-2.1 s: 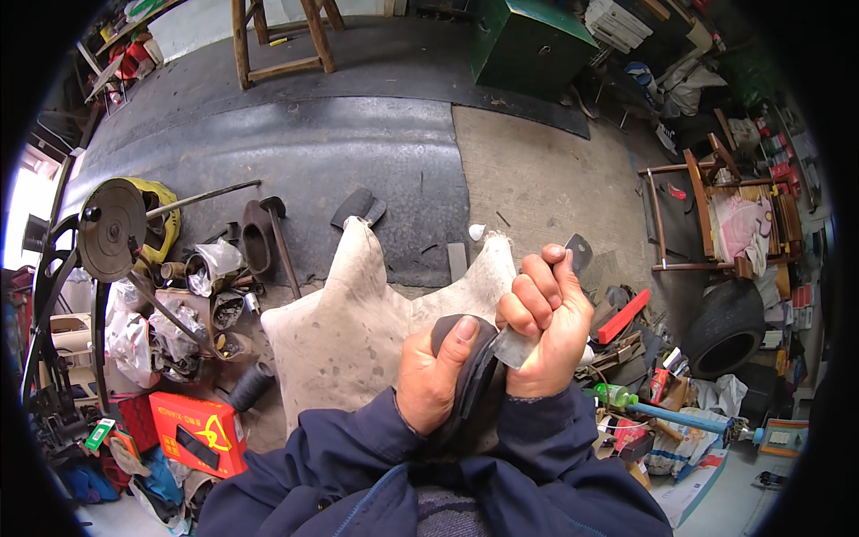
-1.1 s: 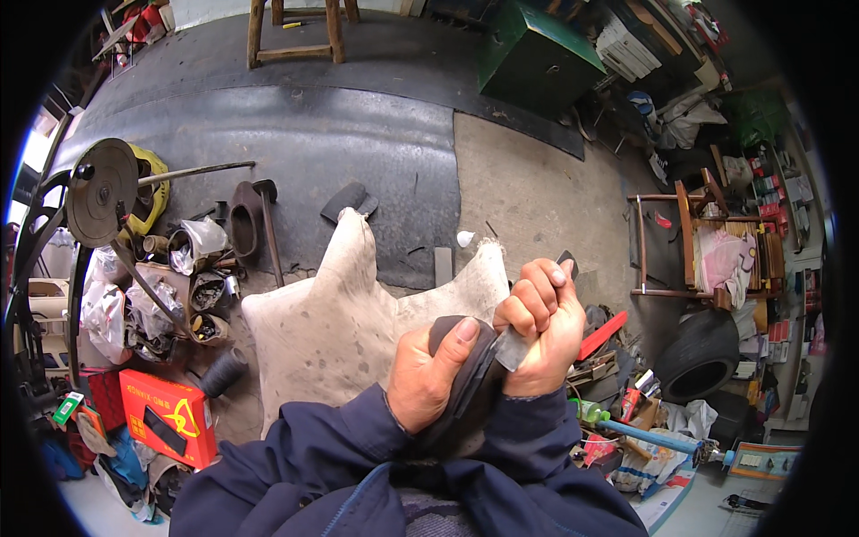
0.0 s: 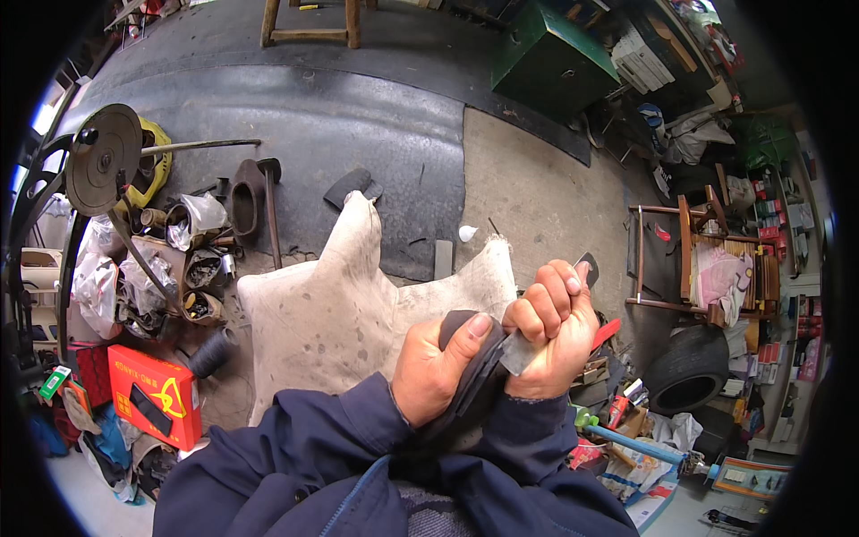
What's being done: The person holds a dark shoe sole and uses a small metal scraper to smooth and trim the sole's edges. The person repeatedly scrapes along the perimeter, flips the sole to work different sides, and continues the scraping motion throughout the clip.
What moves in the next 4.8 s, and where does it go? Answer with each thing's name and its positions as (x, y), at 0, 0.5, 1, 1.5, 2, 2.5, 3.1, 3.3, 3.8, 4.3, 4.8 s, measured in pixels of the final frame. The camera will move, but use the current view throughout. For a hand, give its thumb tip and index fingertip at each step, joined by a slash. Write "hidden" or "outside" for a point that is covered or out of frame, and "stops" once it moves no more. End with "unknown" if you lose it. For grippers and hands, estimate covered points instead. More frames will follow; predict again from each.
left hand: (482, 320)/(494, 348) (478, 316)/(493, 341) (479, 317)/(495, 343) (482, 319)/(497, 343) (483, 319)/(495, 350) (487, 321)/(495, 355) (488, 319)/(498, 353) (482, 311)/(498, 344) (480, 299)/(492, 324) (480, 299)/(493, 317) (486, 297)/(498, 321)

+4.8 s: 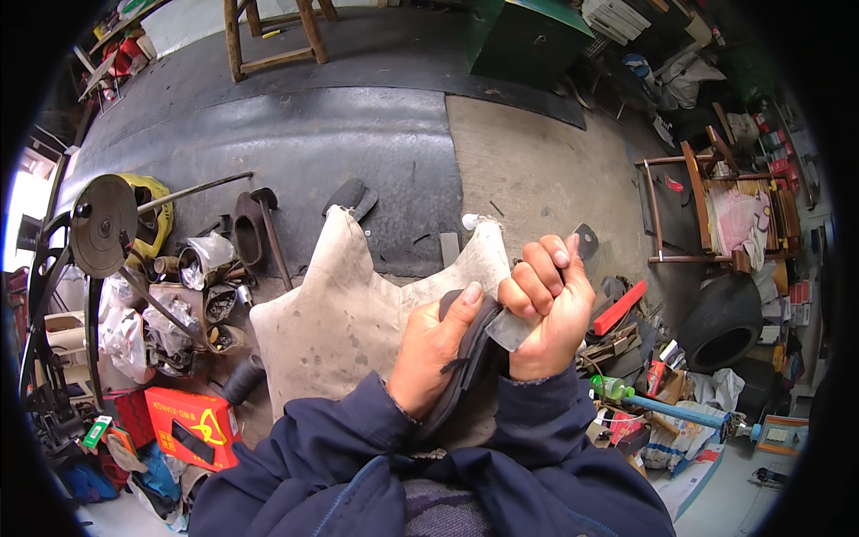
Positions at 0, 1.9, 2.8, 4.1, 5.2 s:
flat metal scraper blade: (542, 289) (555, 292) (569, 274) (570, 283) (567, 307)
left hand: (472, 288)/(491, 310) (483, 290)/(496, 320) (494, 271)/(507, 279) (496, 274)/(510, 285) (496, 274)/(508, 287)
right hand: (583, 236)/(568, 261) (601, 237)/(571, 276) (607, 222)/(589, 250) (620, 227)/(595, 251) unknown

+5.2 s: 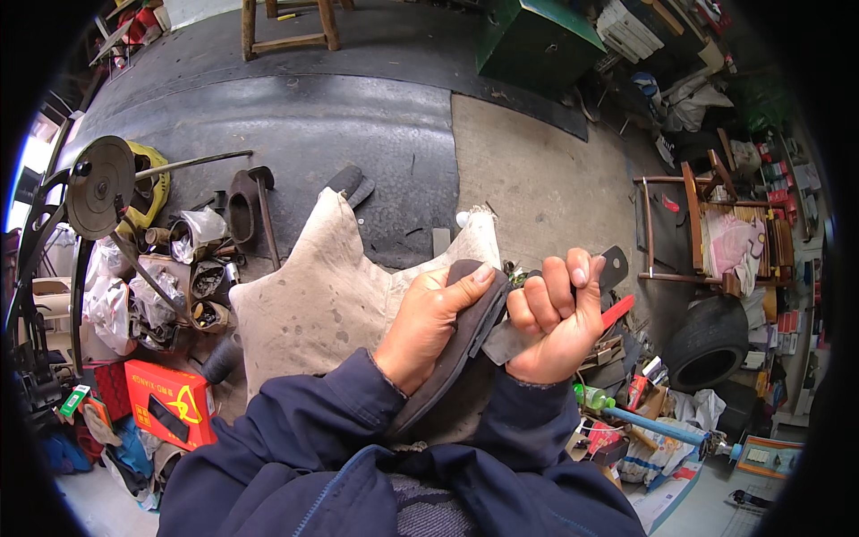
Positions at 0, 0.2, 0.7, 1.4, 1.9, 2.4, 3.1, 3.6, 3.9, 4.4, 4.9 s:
dark shoe with black rubber sole: (455, 349) (456, 350) (451, 347) (452, 352) (446, 357) (442, 364) (424, 358) (432, 356) (431, 353) (443, 341) (445, 342)
flat metal scraper blade: (557, 304) (556, 308) (538, 320) (547, 314) (529, 334) (530, 336) (599, 339) (566, 308) (549, 263) (538, 264) (533, 267)
left hand: (488, 265)/(499, 280) (488, 268)/(500, 279) (483, 262)/(497, 274) (474, 267)/(492, 279) (472, 280)/(485, 281) (472, 300)/(483, 294) (431, 267)/(456, 272) (436, 266)/(465, 277) (452, 269)/(470, 277) (452, 273)/(477, 272) (450, 276)/(479, 275)

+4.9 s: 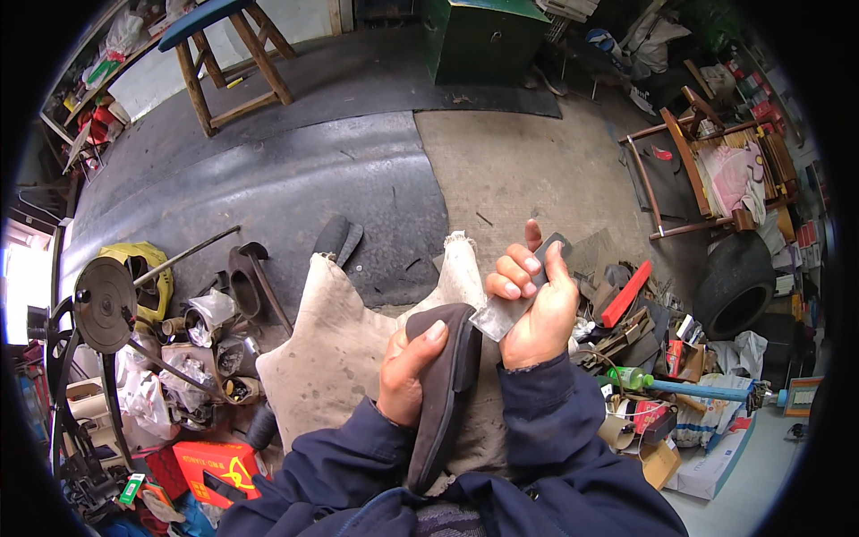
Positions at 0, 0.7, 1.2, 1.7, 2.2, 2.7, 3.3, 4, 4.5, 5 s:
flat metal scraper blade: (522, 287) (515, 291) (519, 289) (527, 288) (538, 280) stops
left hand: (434, 326)/(467, 313) (436, 324)/(469, 311) (437, 314)/(473, 310) (441, 305)/(477, 310) (447, 288)/(477, 303) (449, 286)/(476, 303) (453, 290)/(479, 302) stops
right hand: (560, 239)/(533, 222) (551, 243)/(529, 229) (558, 242)/(536, 231) (570, 238)/(545, 239) (584, 234)/(557, 241) (585, 232)/(558, 239) (584, 232)/(558, 249) (581, 228)/(556, 252) (577, 228)/(554, 256) unknown

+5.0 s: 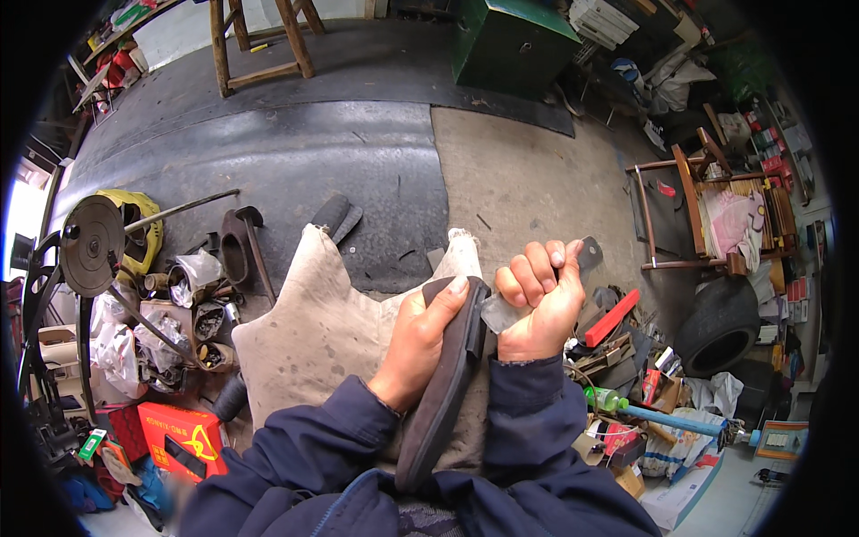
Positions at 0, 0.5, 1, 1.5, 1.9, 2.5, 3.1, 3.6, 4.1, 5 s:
flat metal scraper blade: (539, 285) (538, 286) (538, 290) (538, 296) (538, 300) (537, 300) (536, 301) (536, 308) stops

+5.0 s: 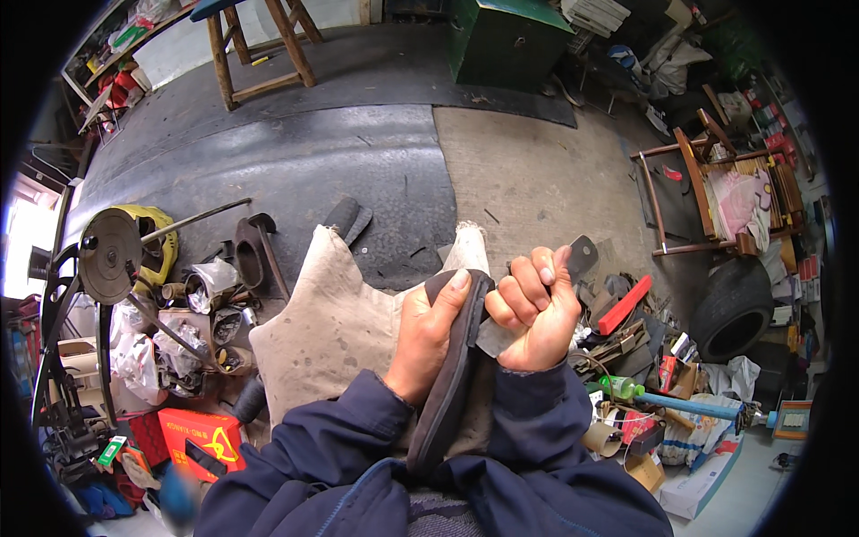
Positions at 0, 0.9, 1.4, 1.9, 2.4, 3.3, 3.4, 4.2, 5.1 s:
flat metal scraper blade: (536, 297) (539, 298) (540, 299) (543, 311) (543, 312) (553, 302) (558, 300) (491, 357) (519, 276)
left hand: (460, 273)/(483, 292) (455, 270)/(478, 285) (447, 265)/(469, 289) (444, 266)/(473, 293) (445, 270)/(465, 296) (449, 268)/(474, 290) (449, 268)/(473, 290) (442, 267)/(470, 284) (450, 277)/(478, 291)
right hand: (570, 247)/(550, 278) (582, 250)/(559, 279) (591, 262)/(558, 287) (595, 270)/(562, 297) (598, 275)/(563, 299) (590, 252)/(567, 286) (582, 257)/(558, 287) (474, 371)/(479, 366) (494, 293)/(491, 287)

